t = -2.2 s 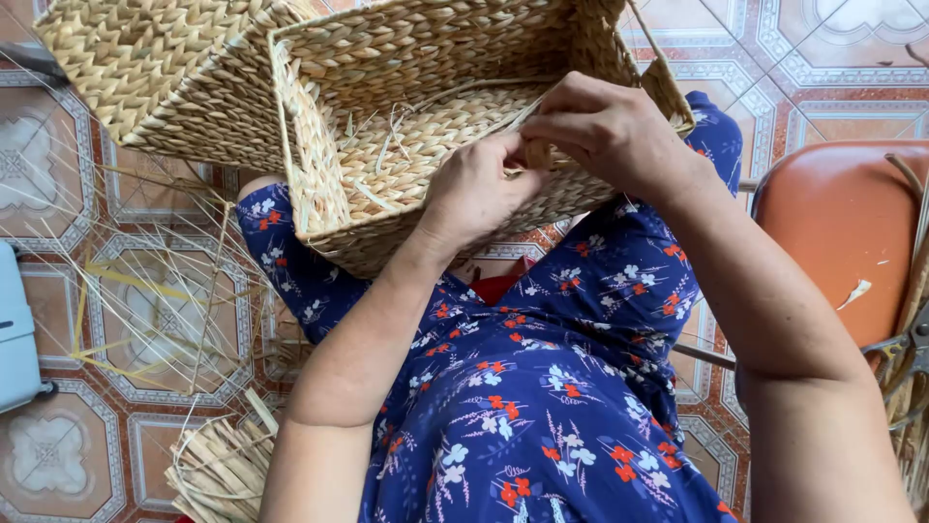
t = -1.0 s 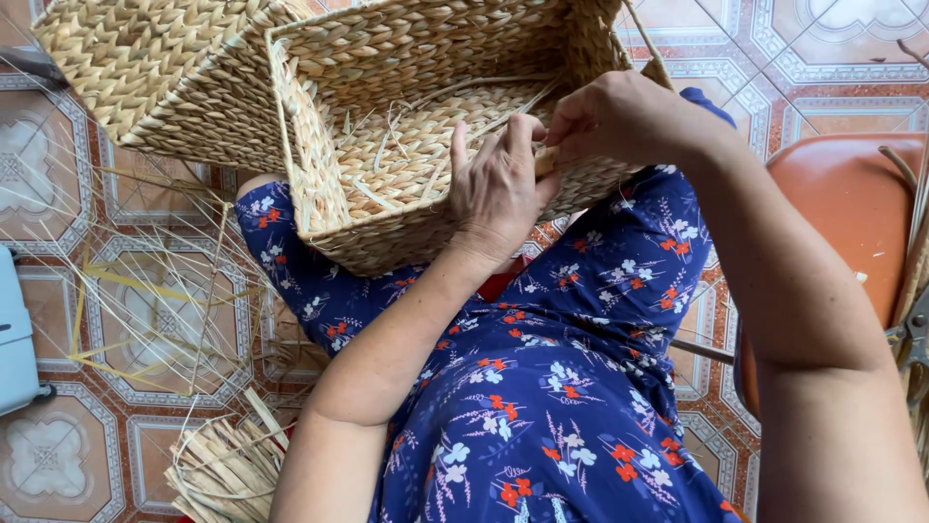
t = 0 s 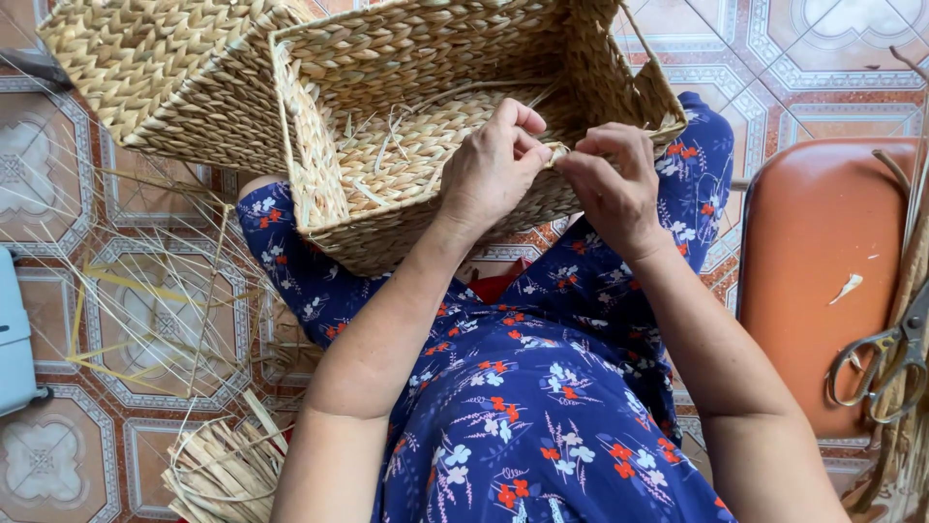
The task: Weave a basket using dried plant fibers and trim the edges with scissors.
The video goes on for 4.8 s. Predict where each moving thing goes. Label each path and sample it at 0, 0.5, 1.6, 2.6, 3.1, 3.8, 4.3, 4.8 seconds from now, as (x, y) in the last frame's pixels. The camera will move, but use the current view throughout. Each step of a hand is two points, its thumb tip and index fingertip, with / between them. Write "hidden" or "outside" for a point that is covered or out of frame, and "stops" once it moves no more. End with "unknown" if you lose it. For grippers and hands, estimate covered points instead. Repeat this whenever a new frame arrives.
rectangular woven basket: (464, 123) (464, 124) (467, 142) (469, 154) (471, 160) (495, 161) stops
long dried fiber strand: (534, 102) (534, 102) (534, 102) (455, 186) (462, 133) (669, 109) (715, 178) (750, 227)
left hand: (547, 148)/(531, 129) (548, 181)/(545, 160) (542, 174)/(538, 167) (560, 250)/(549, 244) (560, 233)/(548, 226) (535, 190)/(531, 187) (553, 242)/(539, 246) (529, 335)/(515, 339)
right hand: (562, 167)/(566, 158) (577, 169)/(586, 168) (574, 125)/(580, 125) (511, 164)/(486, 148) (508, 139)/(503, 134) (728, 50)/(709, 30) (597, 198)/(591, 184) (715, 153)/(693, 164)

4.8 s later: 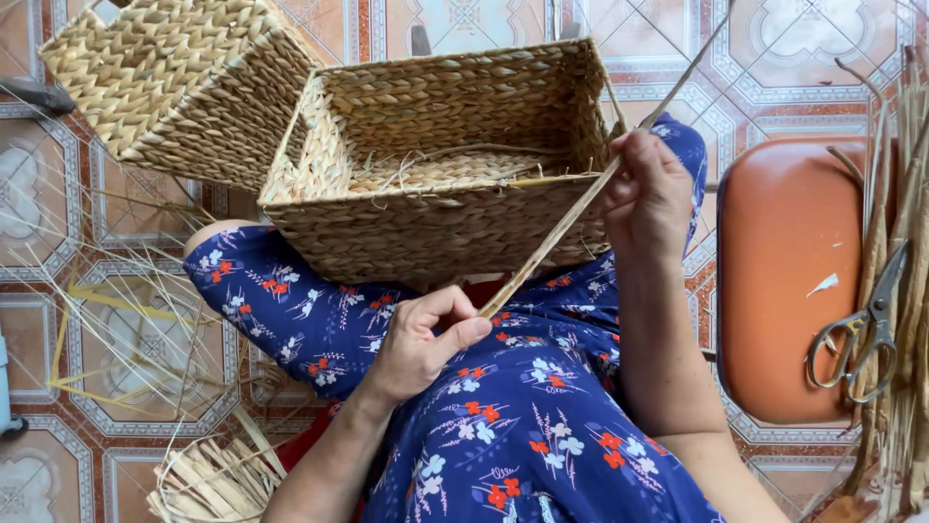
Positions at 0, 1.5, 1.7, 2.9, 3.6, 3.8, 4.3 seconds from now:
rectangular woven basket: (453, 163) (434, 171) (439, 170) (437, 167) stops
long dried fiber strand: (610, 171) (722, 239) (616, 229) (635, 221) (624, 218) (615, 212) (637, 220)
left hand: (486, 326)/(475, 333) (473, 187)/(473, 182) (487, 207)/(490, 197) (472, 205)/(486, 191) (486, 196)/(485, 192) stops
right hand: (639, 143)/(623, 155) (710, 205)/(712, 195) (558, 212)/(556, 200) (524, 213)/(510, 205) (520, 228)/(508, 207) (511, 230)/(499, 216) (529, 213)/(532, 183)

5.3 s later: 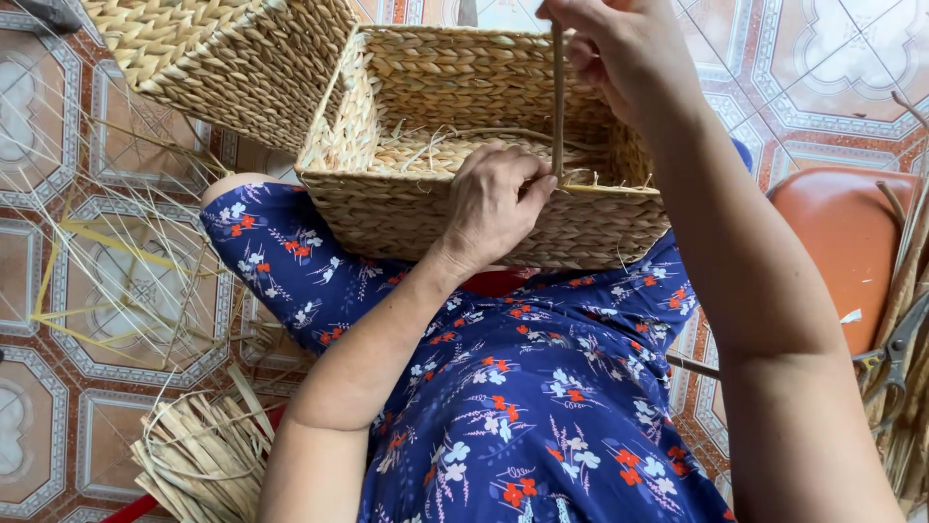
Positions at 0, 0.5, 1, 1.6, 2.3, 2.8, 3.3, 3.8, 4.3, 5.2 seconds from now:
long dried fiber strand: (557, 80) (561, 63) (576, 56) (593, 48) (580, 42) (564, 67) (558, 89) (560, 111) (574, 357) (577, 94)
right hand: outside/(555, 25) outside unknown

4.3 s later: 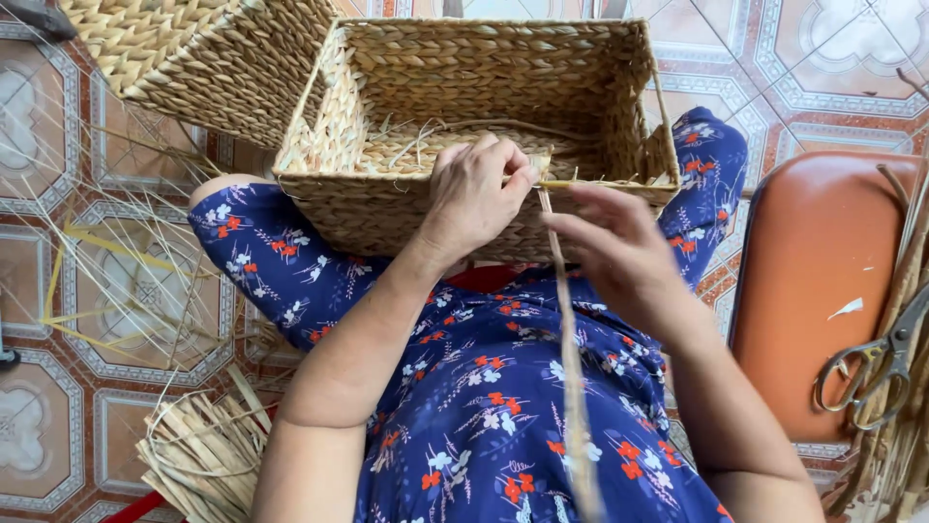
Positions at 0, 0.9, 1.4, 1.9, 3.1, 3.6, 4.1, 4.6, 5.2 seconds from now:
rectangular woven basket: (479, 141) (487, 141) (481, 140) (482, 130) (484, 127) (487, 126) (495, 126) (486, 128) (478, 136)
long dried fiber strand: (570, 349) (561, 80) (598, 58) (631, 39) (614, 58) (614, 60) (593, 104) (590, 105) (569, 298)
left hand: (531, 168)/(518, 173) (550, 173)/(533, 185) (542, 168)/(550, 172) (545, 148)/(541, 166) (556, 181)/(551, 165) (551, 182)/(544, 157) (545, 180)/(549, 161) (546, 170)/(544, 162) (543, 160)/(528, 139)
right hand: (580, 253)/(556, 224) (577, 2)/(572, 10) unknown

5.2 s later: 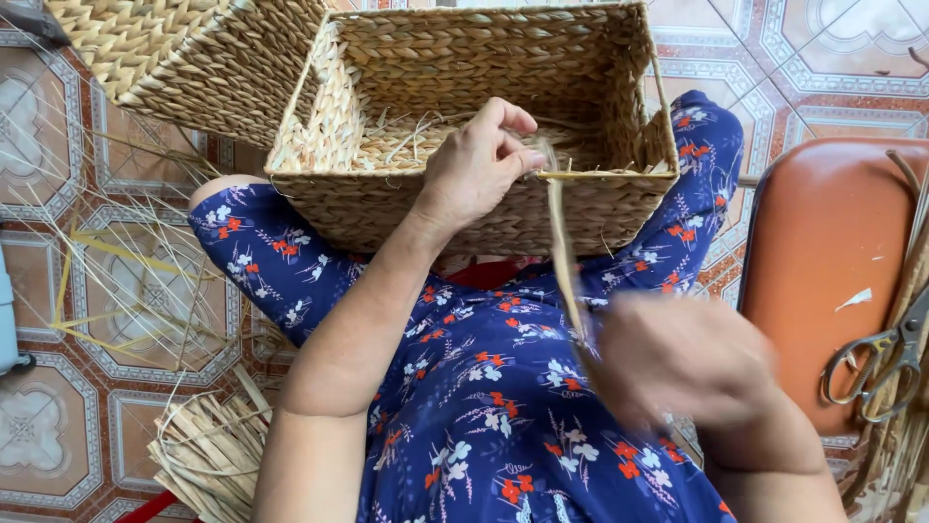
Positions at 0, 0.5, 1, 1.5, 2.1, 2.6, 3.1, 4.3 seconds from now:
long dried fiber strand: (570, 298) (744, 289) (666, 370) (718, 326) (668, 374) (561, 61) (601, 50) (586, 60)
left hand: (541, 155)/(527, 133) (532, 178)/(525, 171) (535, 185)/(539, 174) (538, 181)/(547, 165) (551, 175)/(543, 174) (554, 163)/(539, 171) (549, 155)/(537, 158) (551, 178)/(538, 162)
right hand: (578, 311)/(589, 307) (596, 223)/(584, 207) (557, 260)/(554, 243) (606, 237)/(612, 233) (559, 281)/(564, 251) outside/(572, 2) outside/(647, 7) (586, 44)/(572, 72)

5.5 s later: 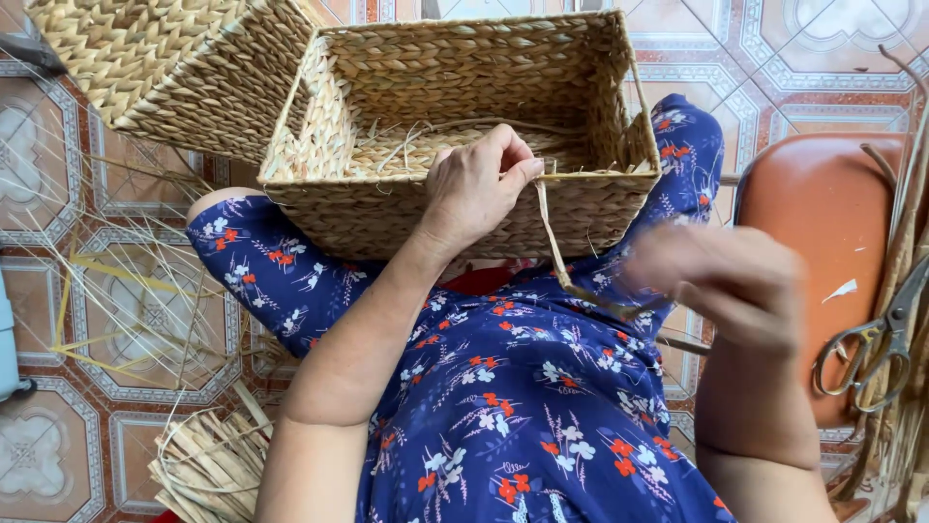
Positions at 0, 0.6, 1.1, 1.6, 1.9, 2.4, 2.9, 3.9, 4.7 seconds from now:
long dried fiber strand: (588, 295) (731, 211) (530, 56) (608, 45) (604, 56) (584, 74) (561, 116) (600, 230) (601, 71)
left hand: (541, 164)/(521, 165) (535, 172)/(544, 163) (541, 160)/(527, 165) (557, 182)/(545, 165) (558, 183)/(544, 173) (555, 183)/(540, 166) (554, 179)/(541, 167) (556, 152)/(535, 156) (561, 189)/(552, 176)
right hand: (655, 286)/(635, 278) (610, 201)/(603, 194) (530, 39)/(516, 36) outside (599, 26)/(585, 61) (571, 59)/(565, 83) (585, 110)/(588, 113) (585, 218)/(581, 207) (579, 103)/(578, 122)

